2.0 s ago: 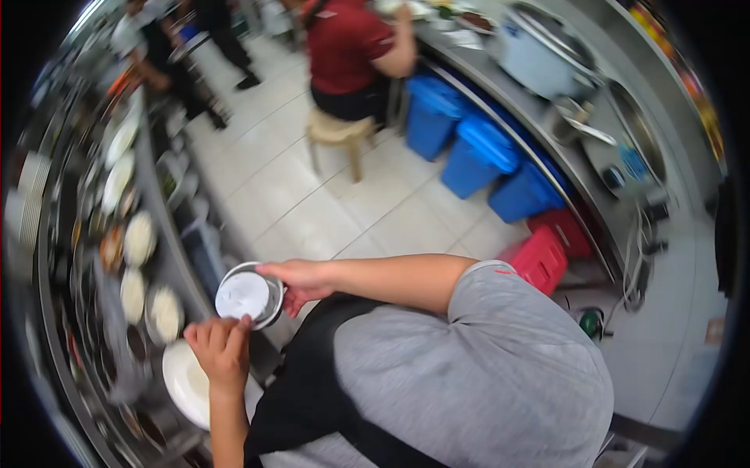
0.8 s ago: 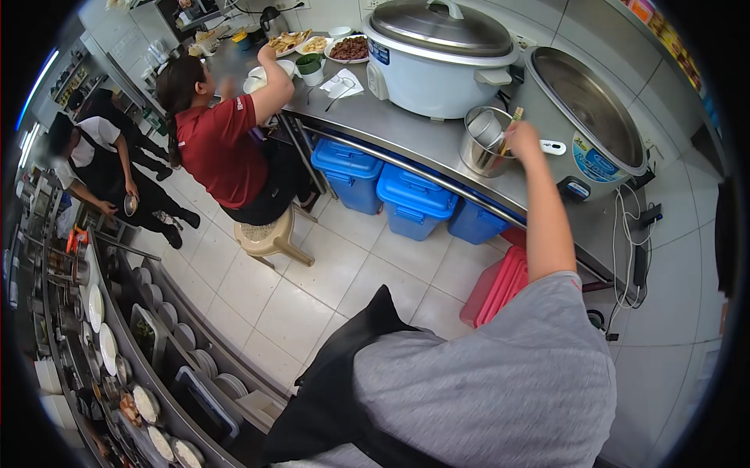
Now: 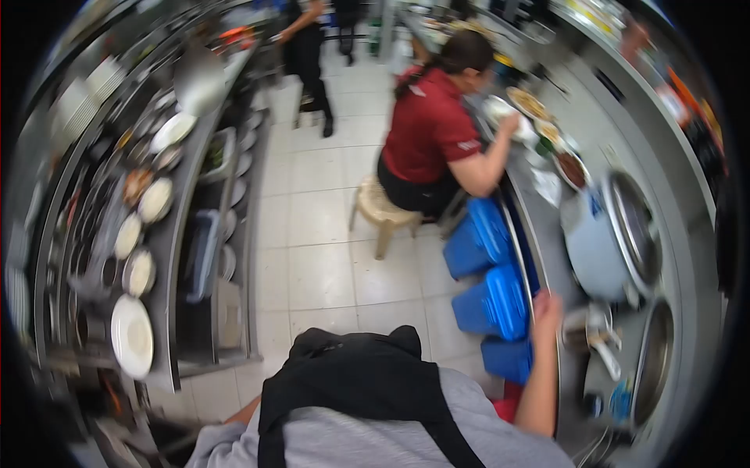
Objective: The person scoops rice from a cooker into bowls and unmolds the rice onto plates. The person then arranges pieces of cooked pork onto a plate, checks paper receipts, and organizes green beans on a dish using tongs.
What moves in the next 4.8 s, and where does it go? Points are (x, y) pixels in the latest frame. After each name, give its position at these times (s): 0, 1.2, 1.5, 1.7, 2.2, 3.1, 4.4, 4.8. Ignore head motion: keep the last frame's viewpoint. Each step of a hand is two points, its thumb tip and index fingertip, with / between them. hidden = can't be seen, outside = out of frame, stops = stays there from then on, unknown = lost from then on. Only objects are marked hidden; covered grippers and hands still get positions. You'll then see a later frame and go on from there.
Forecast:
left hand: (294, 367)/(294, 360) (242, 246)/(240, 245) (239, 199)/(236, 200) (247, 159)/(245, 162) (276, 77)/(276, 77) (335, 48)/(333, 50) (435, 28)/(433, 29) (434, 24)/(439, 25)
right hand: (539, 299)/(540, 294) (325, 181)/(332, 181) (323, 131)/(331, 134) (346, 129)/(351, 132) (358, 135)/(360, 140) (411, 33)/(411, 35) (438, 30)/(440, 32) (426, 26)/(438, 25)

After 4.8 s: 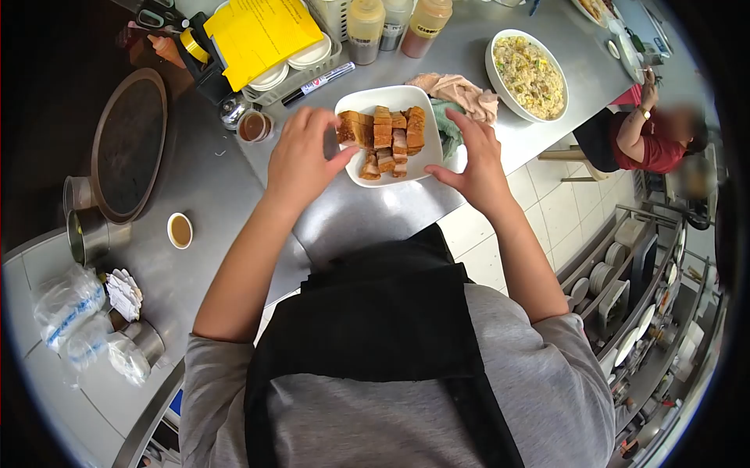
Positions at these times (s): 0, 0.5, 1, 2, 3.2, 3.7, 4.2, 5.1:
cooked pork pieces: (383, 137) (392, 137) (395, 137) (400, 136) (397, 132) (401, 132) (400, 134) (385, 135)
left hand: (345, 147)/(334, 121) (376, 146)/(390, 101) (378, 140)/(396, 105) (397, 154)/(404, 108) (389, 161)/(407, 105) (388, 154)/(398, 113) (391, 154)/(398, 108) (367, 141)/(385, 97)
right hand: (432, 171)/(450, 111) (409, 140)/(406, 104) (412, 157)/(414, 112) (402, 188)/(421, 178) (405, 159)/(416, 158) (414, 148)/(412, 102) (419, 154)/(409, 106) (398, 158)/(401, 112)

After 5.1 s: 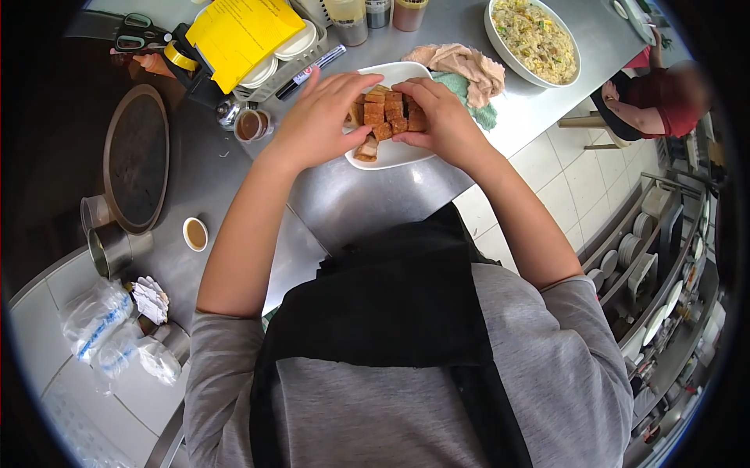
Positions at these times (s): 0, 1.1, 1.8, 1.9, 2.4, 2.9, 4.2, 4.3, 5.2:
pink and green cleaning cloths: (464, 78) (464, 78) (464, 78) (464, 78) (464, 78) (464, 78) (464, 78) (464, 78) (467, 93)
left hand: (364, 125)/(376, 76) (355, 152)/(344, 137) (347, 146)/(350, 130) (346, 142)/(348, 129) (348, 133)/(342, 122) (349, 133)/(348, 112) (350, 136)/(395, 82) (346, 138)/(394, 82) (337, 70)/(320, 31)
right hand: (400, 139)/(396, 90) (392, 135)/(383, 88) (393, 139)/(383, 90) (392, 137)/(383, 87) (394, 137)/(385, 89) (391, 138)/(385, 88) (371, 152)/(394, 92) (391, 148)/(415, 87) (491, 101)/(489, 97)

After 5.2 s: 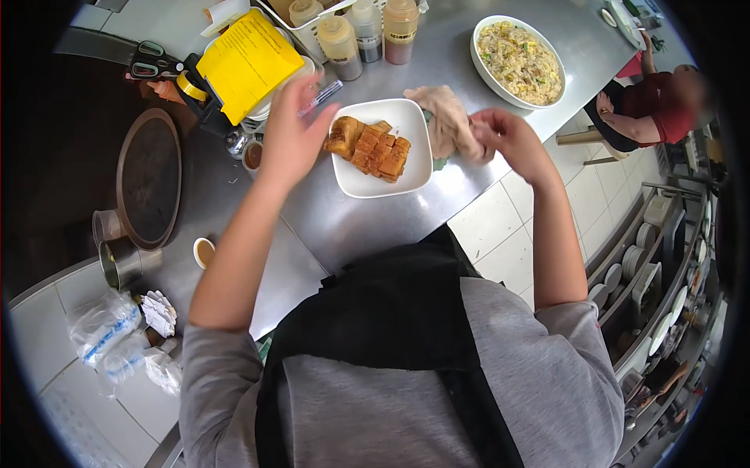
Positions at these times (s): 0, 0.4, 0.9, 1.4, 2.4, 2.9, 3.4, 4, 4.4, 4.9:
white square plate: (381, 147) (378, 150) (378, 148) (374, 151) (364, 158) (275, 250) (225, 306) (179, 317) (179, 317) (197, 296)
cooked pork pieces: (370, 147) (370, 147) (372, 145) (369, 146) (358, 156) (268, 251) (222, 312) (179, 321) (179, 321) (194, 300)
pink and green cleaning cloths: (449, 124) (447, 129) (417, 124) (417, 124) (417, 124) (392, 145) (382, 163) (330, 267) (274, 345) (357, 219)
left hand: (331, 107)/(315, 72) (351, 176)/(354, 167) (341, 171)/(349, 160) (334, 166)/(342, 156) (327, 180)/(331, 167) (263, 280)/(267, 267) (231, 331)/(236, 324) (252, 318)/(238, 312) (214, 324)/(193, 322) (205, 325)/(206, 317)
right hand: (474, 129)/(473, 125) (503, 129)/(501, 119) (415, 135)/(402, 117) (377, 102)/(369, 82) (441, 84)/(459, 87) (438, 149)/(437, 119) (437, 153)/(433, 126) (366, 225)/(366, 211) (314, 291)/(309, 284) (395, 214)/(372, 193)

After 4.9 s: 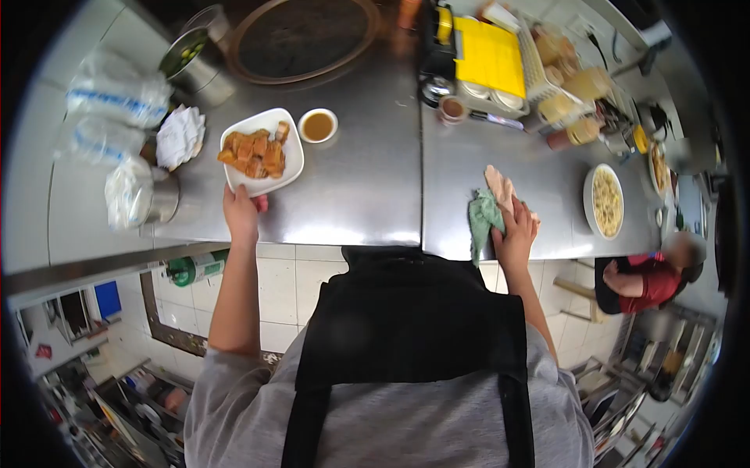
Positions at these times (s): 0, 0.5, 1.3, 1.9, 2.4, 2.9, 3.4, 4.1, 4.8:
white square plate: (262, 152) (515, 194) (543, 191) (541, 186) (540, 186) (539, 186) (537, 186) (497, 179) (261, 178)
cooked pork pieces: (254, 152) (513, 186) (542, 184) (548, 179) (547, 179) (546, 178) (537, 180) (495, 171) (255, 180)
pink and green cleaning cloths: (497, 209) (553, 229) (566, 236) (566, 236) (566, 236) (566, 236) (566, 236) (585, 219) (571, 223)
left hand: (241, 184)/(249, 179) (486, 189)/(487, 187) (525, 178)/(522, 177) (521, 175)/(519, 178) (519, 175)/(518, 179) (519, 176)/(518, 179) (516, 177)/(514, 175) (467, 177)/(470, 179) (243, 211)/(250, 208)
right hand: (496, 230)/(500, 204) (546, 249)/(549, 227) (580, 211)/(584, 201) (562, 197)/(564, 188) (560, 194)/(562, 186) (559, 194)/(561, 185) (564, 199)/(574, 189) (557, 227)/(555, 220) (599, 228)/(591, 221)

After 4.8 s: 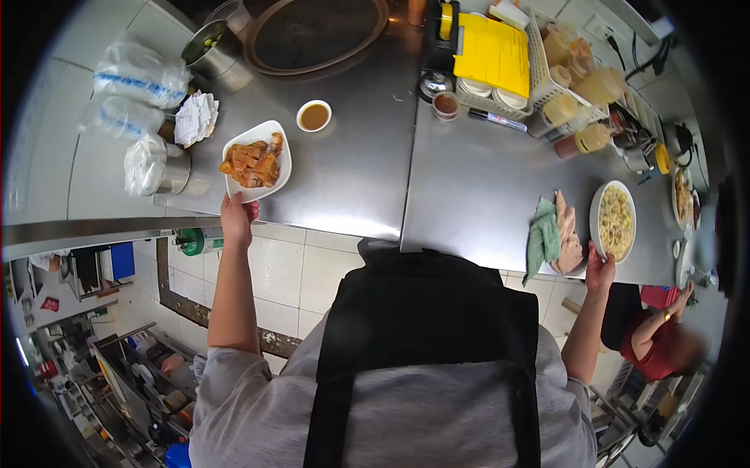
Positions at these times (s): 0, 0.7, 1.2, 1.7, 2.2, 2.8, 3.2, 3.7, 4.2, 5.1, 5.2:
white square plate: (257, 161) (233, 105) (233, 105) (233, 105) (233, 105) (233, 105) (233, 105) (233, 105) (233, 105) hidden hidden
cooked pork pieces: (252, 163) (229, 108) (229, 108) (229, 108) (229, 108) (229, 108) (229, 108) (229, 108) (229, 108) hidden hidden
pink and green cleaning cloths: (552, 236) (552, 236) (552, 236) (552, 236) (552, 236) (552, 236) (552, 236) (555, 256) (566, 304) (577, 264) (576, 264)
white bowl of fried rice: (613, 221) (514, 206) (342, 185) (344, 178) (344, 177) (345, 176) (347, 177) (350, 165) stops
left hand: (239, 190)/(246, 188) (235, 147)/(244, 146) (305, 198)/(311, 196) (303, 192)/(311, 188) (303, 189)/(312, 187) (303, 189)/(313, 187) (303, 190)/(311, 184) (305, 187)/(306, 183) (514, 242)/(536, 221) unknown
right hand: (606, 250)/(599, 241) (536, 253)/(529, 238) (395, 187)/(399, 174) (419, 85)/(435, 69) (439, 77)/(438, 77) (436, 77)/(435, 73) (438, 143)/(438, 131) (542, 236)/(553, 229) (535, 236)/(537, 233) (530, 238)/(546, 225) (530, 238)/(546, 225)

